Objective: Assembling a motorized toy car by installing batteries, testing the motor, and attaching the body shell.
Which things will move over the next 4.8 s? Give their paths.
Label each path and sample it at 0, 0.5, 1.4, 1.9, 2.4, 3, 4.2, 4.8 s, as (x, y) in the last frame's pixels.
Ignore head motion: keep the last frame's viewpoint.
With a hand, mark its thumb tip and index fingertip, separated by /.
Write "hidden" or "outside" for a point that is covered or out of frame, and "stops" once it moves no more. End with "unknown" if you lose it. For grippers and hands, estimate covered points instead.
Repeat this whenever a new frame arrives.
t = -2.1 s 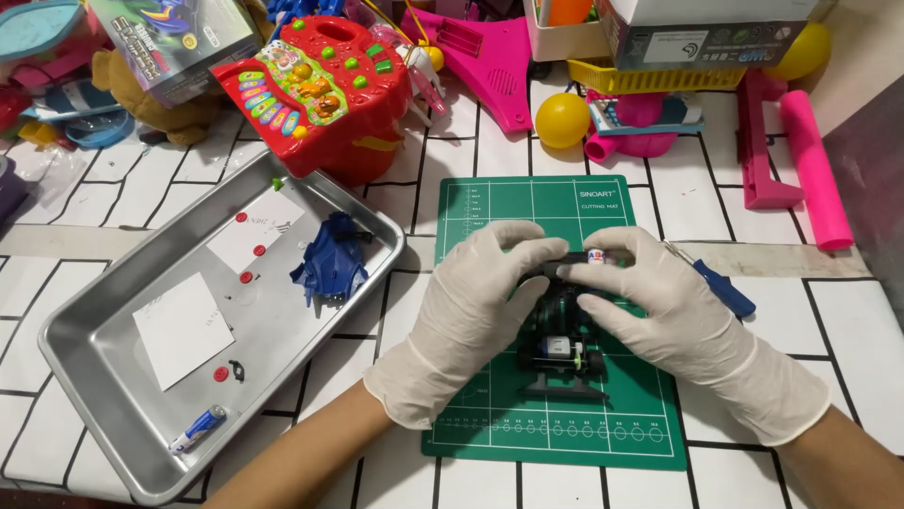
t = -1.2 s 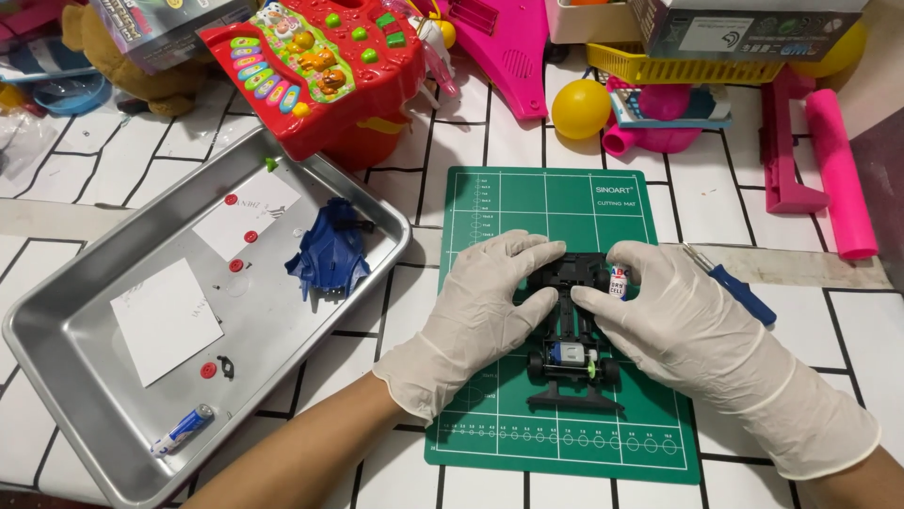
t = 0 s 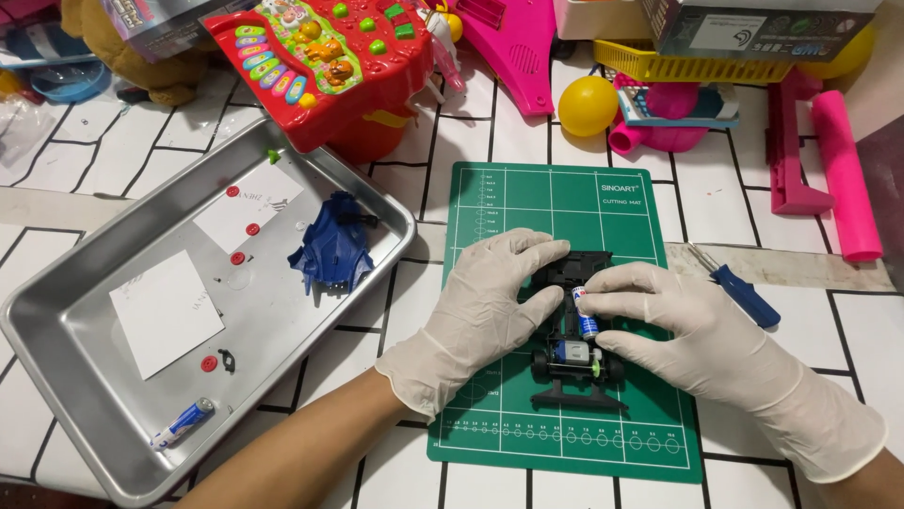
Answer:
blue and white AA battery: (184, 423) (184, 423) (184, 423) (184, 423) (184, 423) hidden (487, 337) (576, 288)
left hand: (560, 292)/(566, 246) (558, 294)/(567, 251) (572, 367)/(572, 338) (577, 366)/(573, 341) (573, 364)/(560, 286) (399, 334)/(387, 329) (496, 353)/(498, 308) (575, 290)/(576, 275)
right hand: (596, 341)/(580, 308) (594, 340)/(579, 309) (595, 329)/(583, 300) (596, 333)/(582, 311) (600, 331)/(581, 316) (615, 322)/(583, 311) (614, 341)/(670, 202) (587, 333)/(568, 301)

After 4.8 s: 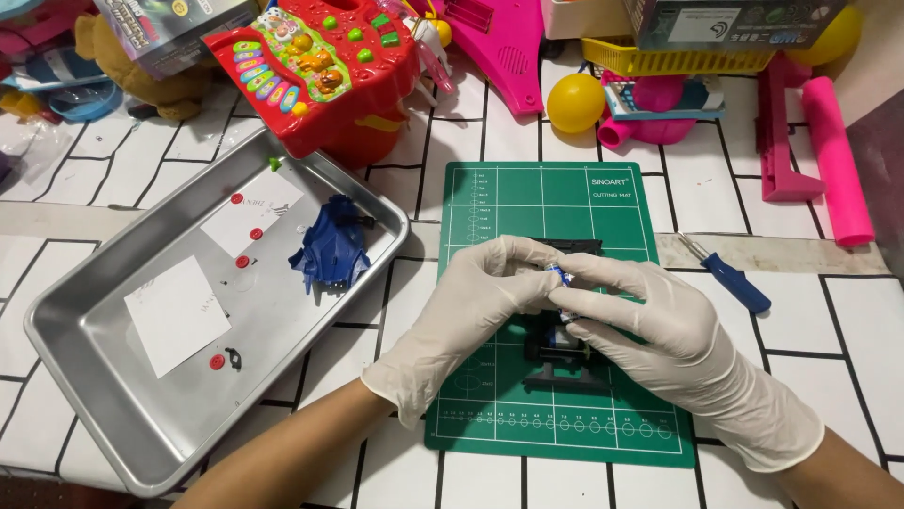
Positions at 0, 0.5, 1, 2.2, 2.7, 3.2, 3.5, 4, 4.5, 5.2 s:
black toy car chassis: (565, 320) (559, 312) (557, 318) (562, 319) (561, 320) (565, 317) (567, 323) (574, 320) (570, 325) (559, 273)
blue and white AA battery: (571, 299) (571, 299) (571, 299) (571, 299) (571, 299) (571, 299) (571, 299) (586, 317) (583, 322) (568, 267)
blue and white AA battery: (559, 277) (556, 288) (555, 294) (555, 298) (558, 302) (558, 303) (558, 303) (567, 314) (564, 320) (551, 267)
left hand: (558, 279)/(561, 265) (544, 289)/(549, 247) (543, 312)/(546, 241) (545, 318)/(546, 253) (546, 319)/(544, 246) (544, 318)/(541, 243) (547, 322)/(547, 242) (574, 336)/(530, 208) (584, 343)/(545, 230) (587, 284)/(569, 247)
right hand: (571, 320)/(550, 290) (576, 305)/(565, 279) (577, 312)/(558, 287) (593, 310)/(554, 318) (611, 315)/(554, 316) (611, 281)/(600, 226) (616, 259)/(597, 225) (628, 256)/(630, 230) (627, 263)/(628, 239) (556, 315)/(563, 250)

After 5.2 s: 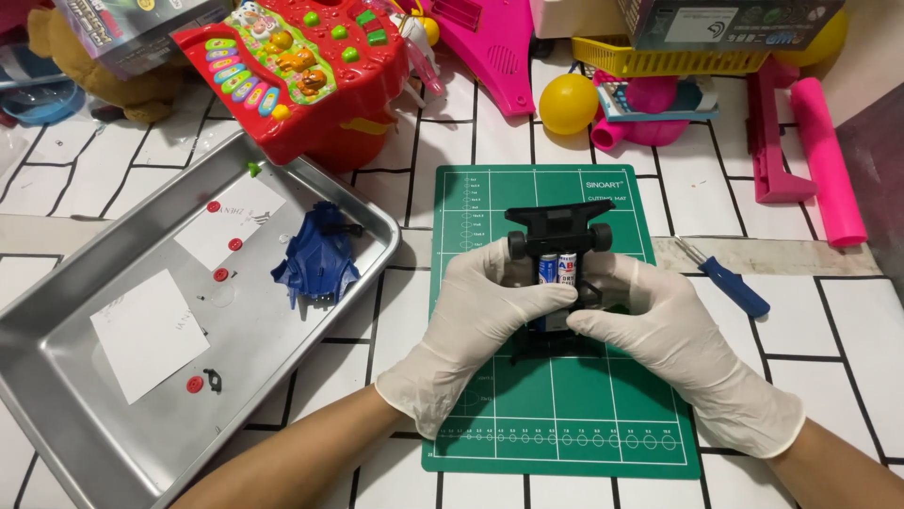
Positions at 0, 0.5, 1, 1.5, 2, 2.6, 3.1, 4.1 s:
black toy car chassis: (558, 283) (564, 285) (571, 288) (571, 288) (572, 290) (571, 290) stops
blue and white AA battery: (566, 276) (572, 280) (580, 287) (580, 288) stops
blue and white AA battery: (548, 276) (554, 278) (561, 287) stops
left hand: (587, 295)/(567, 255) (593, 301)/(573, 268) (590, 339)/(575, 283) (589, 338)/(576, 288) (585, 328)/(577, 279) (582, 312)/(576, 282) (582, 312)/(575, 291) (580, 313)/(570, 300)
right hand: (553, 324)/(559, 257) (555, 316)/(557, 272) (561, 320)/(561, 287) (564, 323)/(566, 287) (565, 323)/(564, 288) (565, 326)/(565, 287) (561, 329)/(560, 293) (563, 332)/(561, 297)

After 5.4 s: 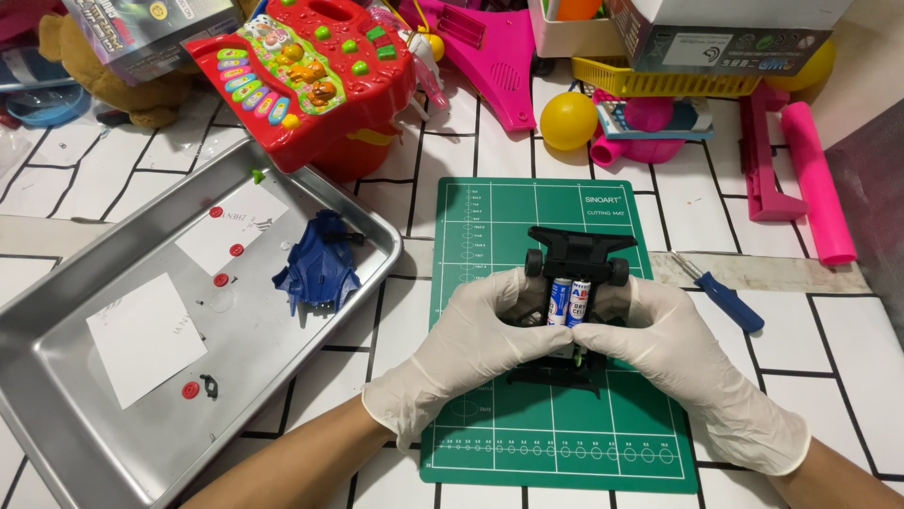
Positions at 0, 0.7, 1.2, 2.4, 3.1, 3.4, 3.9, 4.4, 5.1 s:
left hand: (584, 329)/(580, 300) (585, 338)/(575, 303) (576, 336)/(570, 322) (570, 332)/(565, 311) stops

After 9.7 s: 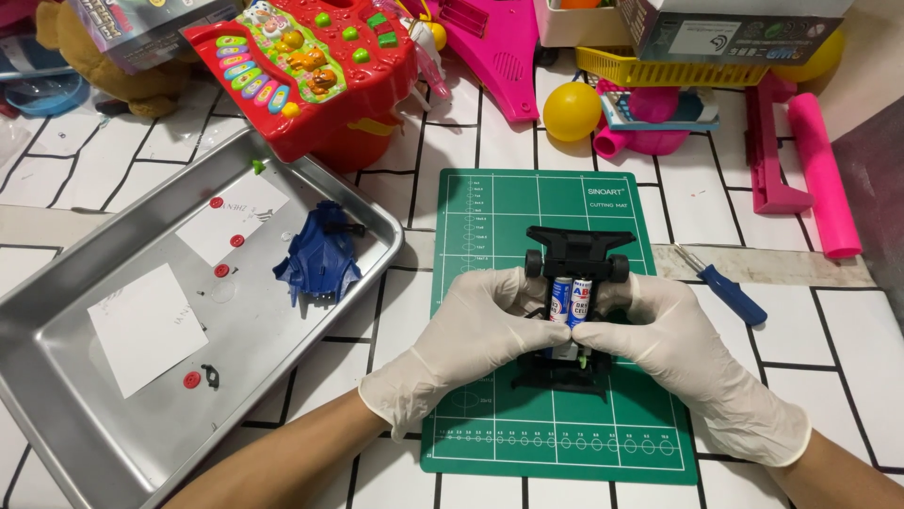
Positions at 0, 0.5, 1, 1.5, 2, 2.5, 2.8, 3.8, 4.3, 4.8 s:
left hand: (578, 334)/(569, 305) (575, 335)/(567, 306) (577, 335)/(568, 306) (576, 336)/(567, 307) (576, 335)/(567, 305) (569, 331)/(528, 236) (574, 333)/(526, 212) (551, 319)/(578, 284) (559, 319)/(559, 266) (558, 323)/(557, 288)
right hand: (564, 340)/(566, 307) (563, 339)/(565, 308) (564, 340)/(567, 310) (564, 341)/(567, 310) (563, 339)/(565, 306) (562, 332)/(566, 299) (578, 325)/(569, 300) (580, 320)/(574, 285) (577, 328)/(590, 298) (573, 319)/(577, 281)

